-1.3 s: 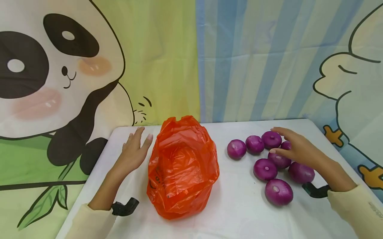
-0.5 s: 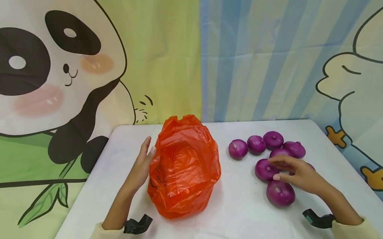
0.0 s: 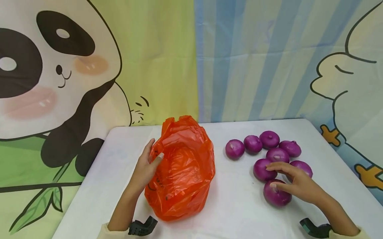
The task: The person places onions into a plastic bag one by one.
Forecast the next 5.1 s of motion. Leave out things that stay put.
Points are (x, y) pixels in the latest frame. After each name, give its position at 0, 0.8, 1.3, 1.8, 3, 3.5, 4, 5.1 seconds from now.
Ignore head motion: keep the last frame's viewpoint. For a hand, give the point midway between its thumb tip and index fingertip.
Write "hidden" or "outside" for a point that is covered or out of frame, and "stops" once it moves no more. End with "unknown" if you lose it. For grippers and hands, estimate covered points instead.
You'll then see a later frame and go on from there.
red plastic bag: (181, 169) (181, 169) (181, 169) (181, 170) (183, 173) (183, 179) (184, 179) (188, 187)
purple onion: (264, 170) (263, 166) (262, 166) (261, 166) (259, 152) (247, 143) (220, 137) (179, 144)
left hand: (157, 146) (158, 149) (156, 150) (155, 154) (157, 157) (156, 159) (158, 159) (160, 160)
right hand: (268, 178) (263, 170) (261, 167) (260, 165) (261, 152) (251, 142) (226, 135) (179, 141)

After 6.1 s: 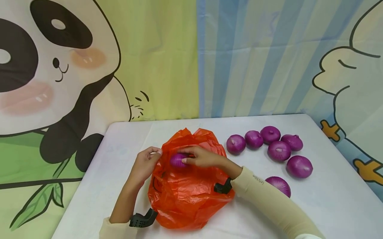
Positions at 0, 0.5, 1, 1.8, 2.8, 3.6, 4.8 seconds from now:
purple onion: (180, 161) (179, 165) (180, 170) stops
right hand: (177, 157) (176, 163) (176, 170) (182, 168) (214, 166) (248, 166) (274, 179)

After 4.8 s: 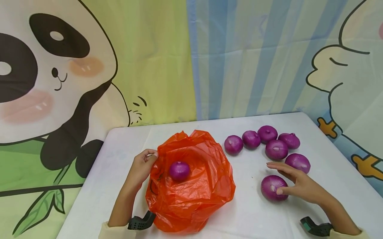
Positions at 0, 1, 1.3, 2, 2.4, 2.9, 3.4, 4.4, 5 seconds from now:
large purple onion: (274, 188) (271, 180) (266, 171) (251, 152) (237, 143) (217, 136) (200, 146) (200, 163) (199, 173)
right hand: (271, 178) (266, 175) (263, 165) (248, 146) (236, 137) (215, 131) (197, 140) (195, 160) (190, 173)

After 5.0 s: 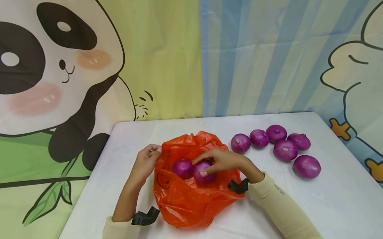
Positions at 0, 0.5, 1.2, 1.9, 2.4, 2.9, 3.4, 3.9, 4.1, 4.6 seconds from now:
right hand: (196, 171) (197, 171) (208, 158) (228, 139) (234, 136) (234, 137) (232, 139) (230, 143) stops

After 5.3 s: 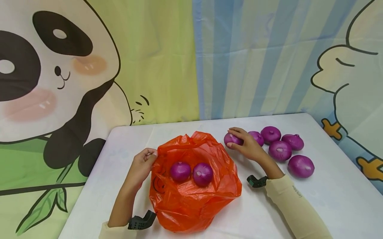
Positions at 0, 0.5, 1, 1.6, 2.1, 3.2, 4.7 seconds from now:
purple onion: (233, 139) (231, 134) (226, 128) (215, 132) (201, 149) (197, 160) (198, 162)
right hand: (227, 139) (226, 132) (223, 126) (212, 131) (197, 149) (190, 162) (194, 159)

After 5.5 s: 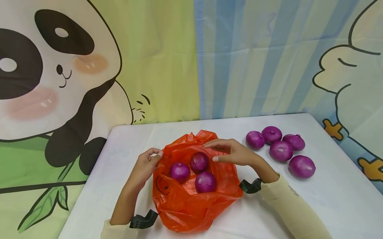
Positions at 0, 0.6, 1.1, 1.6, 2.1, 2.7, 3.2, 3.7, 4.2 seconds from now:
purple onion: (255, 139) (255, 139) (255, 139) (255, 139) (255, 139) (252, 139) (247, 136) (248, 136) (251, 135)
right hand: (208, 154) (223, 147) (233, 145) (247, 138) (251, 135) (245, 139) (241, 136) (242, 135) (245, 133)

